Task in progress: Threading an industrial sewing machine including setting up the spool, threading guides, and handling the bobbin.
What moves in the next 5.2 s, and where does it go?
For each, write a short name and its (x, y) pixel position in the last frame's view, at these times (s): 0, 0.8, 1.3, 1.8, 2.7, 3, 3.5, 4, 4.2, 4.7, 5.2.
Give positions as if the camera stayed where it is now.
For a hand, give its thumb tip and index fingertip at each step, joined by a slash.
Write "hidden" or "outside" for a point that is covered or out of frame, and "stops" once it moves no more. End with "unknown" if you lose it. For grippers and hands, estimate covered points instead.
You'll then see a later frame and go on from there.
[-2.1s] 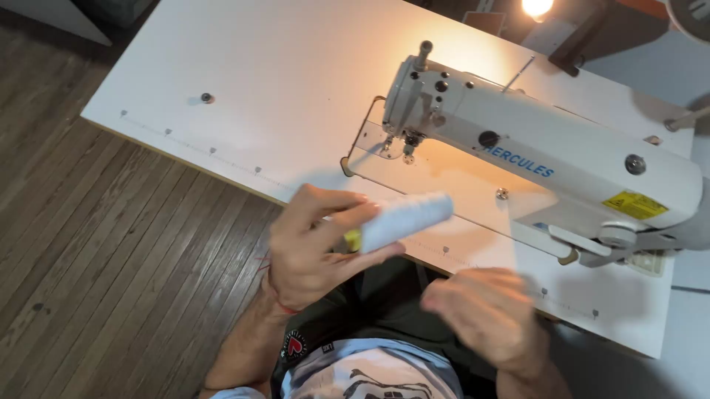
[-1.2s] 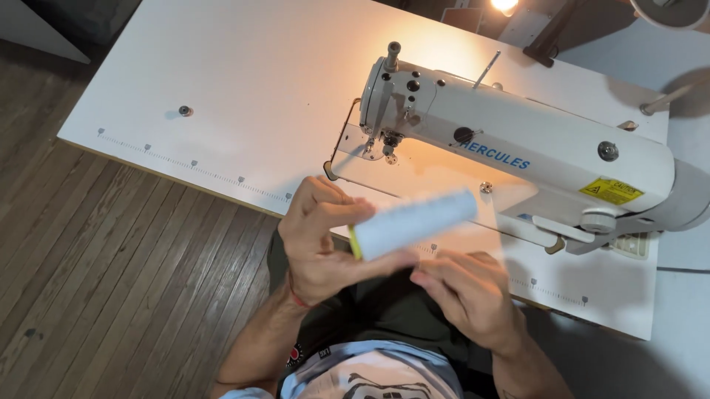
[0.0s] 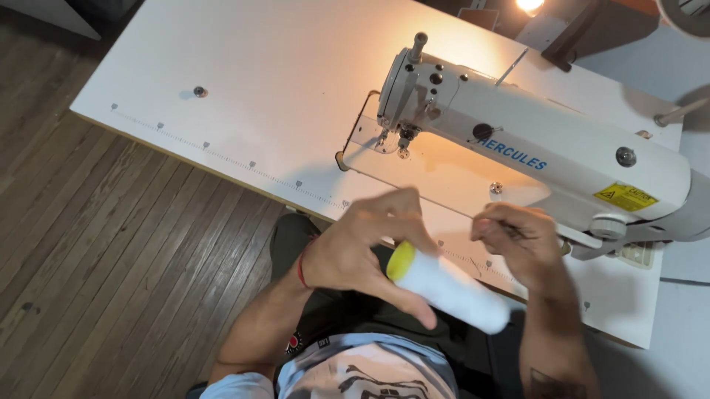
white thread cone with yellow core: (448, 288) (455, 149) (527, 142) outside outside outside outside outside outside stops
left hand: (425, 324)/(431, 259) (445, 205)/(403, 143) (492, 175)/(486, 180) outside outside outside outside outside outside unknown
right hand: (482, 224)/(478, 232) (496, 204)/(461, 192) (537, 168)/(540, 152) outside outside outside outside unknown

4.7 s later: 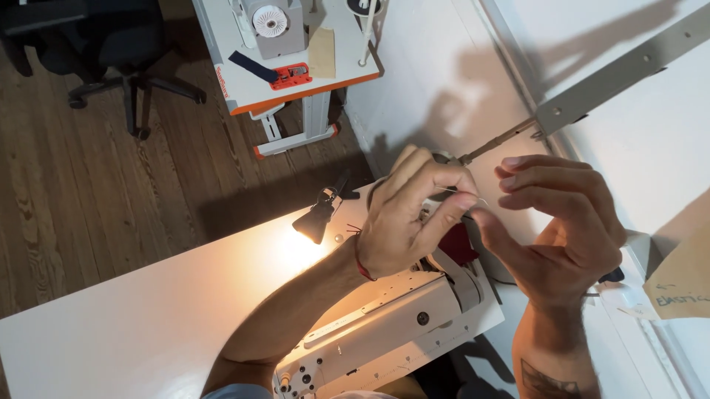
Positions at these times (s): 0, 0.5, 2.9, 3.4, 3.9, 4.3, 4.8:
left hand: (472, 200)/(464, 189) (477, 207)/(468, 196) (594, 247)/(634, 222) (593, 234)/(629, 221) (616, 254)/(633, 225) (599, 245)/(616, 231) (543, 202)/(559, 197)

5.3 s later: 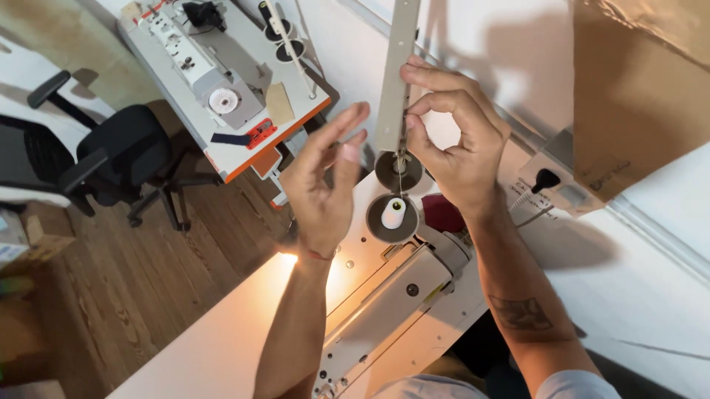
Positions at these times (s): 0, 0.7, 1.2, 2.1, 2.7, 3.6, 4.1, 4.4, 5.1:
left hand: (365, 144)/(355, 110) (289, 104)/(287, 82) unknown
right hand: (406, 114)/(412, 112) (353, 109)/(356, 111) (408, 203)/(410, 200) (364, 328)/(342, 332) (393, 355)/(397, 355) (370, 310)/(377, 314) (364, 312)/(376, 315) (362, 314)/(369, 314) (420, 349)/(411, 342)

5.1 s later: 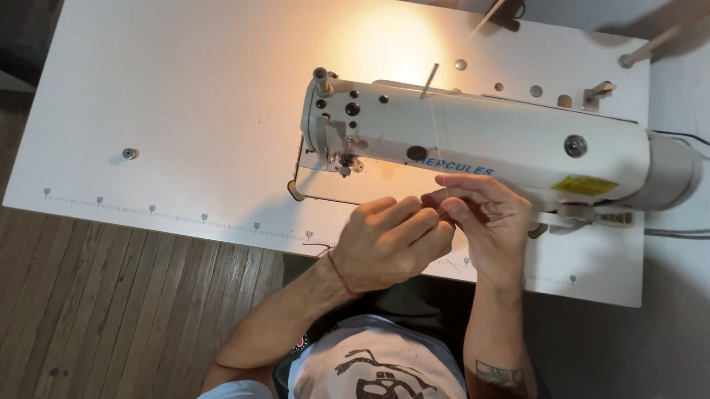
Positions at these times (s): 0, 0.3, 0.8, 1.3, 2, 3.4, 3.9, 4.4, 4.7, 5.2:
small metal bobbin: (131, 154) (131, 154) (131, 154) (131, 154) (131, 154) (131, 154) (131, 154) (176, 160) (330, 208) (642, 388)
metal bobbin case: (454, 186) (454, 186) (454, 186) (454, 186) (454, 186) (412, 225) (277, 244) stops
left hand: (445, 227)/(430, 232) (478, 262)/(466, 262) (554, 316)/(569, 298) (512, 131)/(498, 116) outside (405, 216)/(403, 209) (232, 190)/(222, 184) (194, 168)/(186, 162) (340, 246)/(335, 230) outside
right hand: (451, 195)/(450, 178) (500, 225)/(505, 216) (628, 303)/(633, 301) (532, 371)/(525, 303) outside/(698, 318) (700, 355)/(684, 361) unknown

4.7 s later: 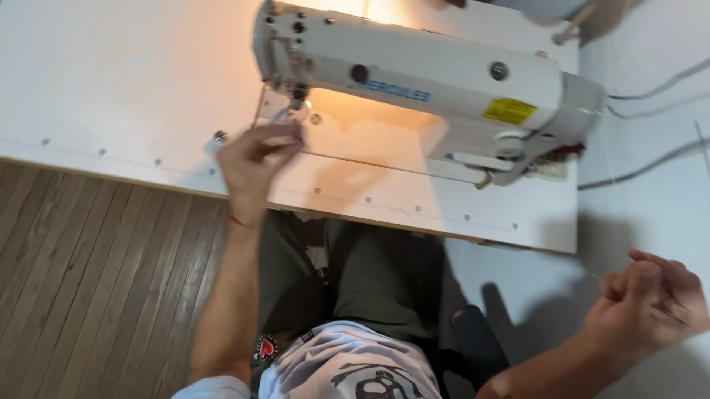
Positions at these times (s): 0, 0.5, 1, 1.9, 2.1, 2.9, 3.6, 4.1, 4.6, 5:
small metal bobbin: (297, 137) (595, 277) (604, 302) (594, 301) (585, 306) (573, 310) (569, 310) (572, 311) (574, 317) (569, 328)
left hand: (297, 146)/(293, 127) (555, 289)/(563, 271) (557, 303)/(571, 289) (543, 299)/(555, 287) (537, 304)/(551, 296) (528, 310)/(541, 302) (526, 308)/(535, 298) (527, 305)/(535, 296) (526, 309)/(535, 301) (524, 313)/(528, 305)
right hand: (649, 259)/(635, 264) (557, 279)/(571, 275) (545, 302)/(564, 296) (530, 298)/(545, 293) (538, 312)/(554, 308) (531, 311)/(545, 308) (525, 316)/(537, 312) (509, 315)/(523, 310) (501, 321)/(515, 316) (547, 302)/(564, 300)

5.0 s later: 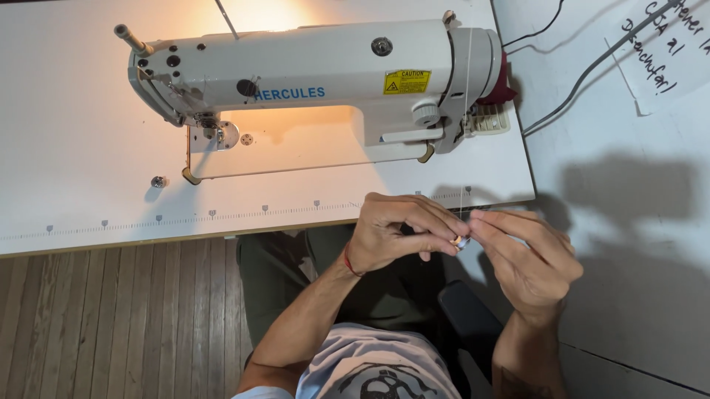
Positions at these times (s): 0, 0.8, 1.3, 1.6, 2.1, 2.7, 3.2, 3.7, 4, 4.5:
small metal bobbin: (460, 242) (460, 215) (460, 210) (472, 210) (614, 127) (476, 123) (473, 117) (469, 113) stops
left hand: (449, 244)/(448, 235) (447, 221)/(443, 209) (452, 222)/(445, 206) (463, 224)/(459, 206) (445, 222)/(428, 198) (373, 172)/(361, 160) stops
right hand: (471, 225)/(478, 218) (458, 221)/(467, 225) (472, 231)/(498, 206) (469, 220)/(480, 203) (606, 130)/(609, 129) (490, 115)/(491, 107) (477, 116)/(480, 104) (475, 115)/(473, 104) (473, 92)/(472, 89) (465, 127)/(474, 103)

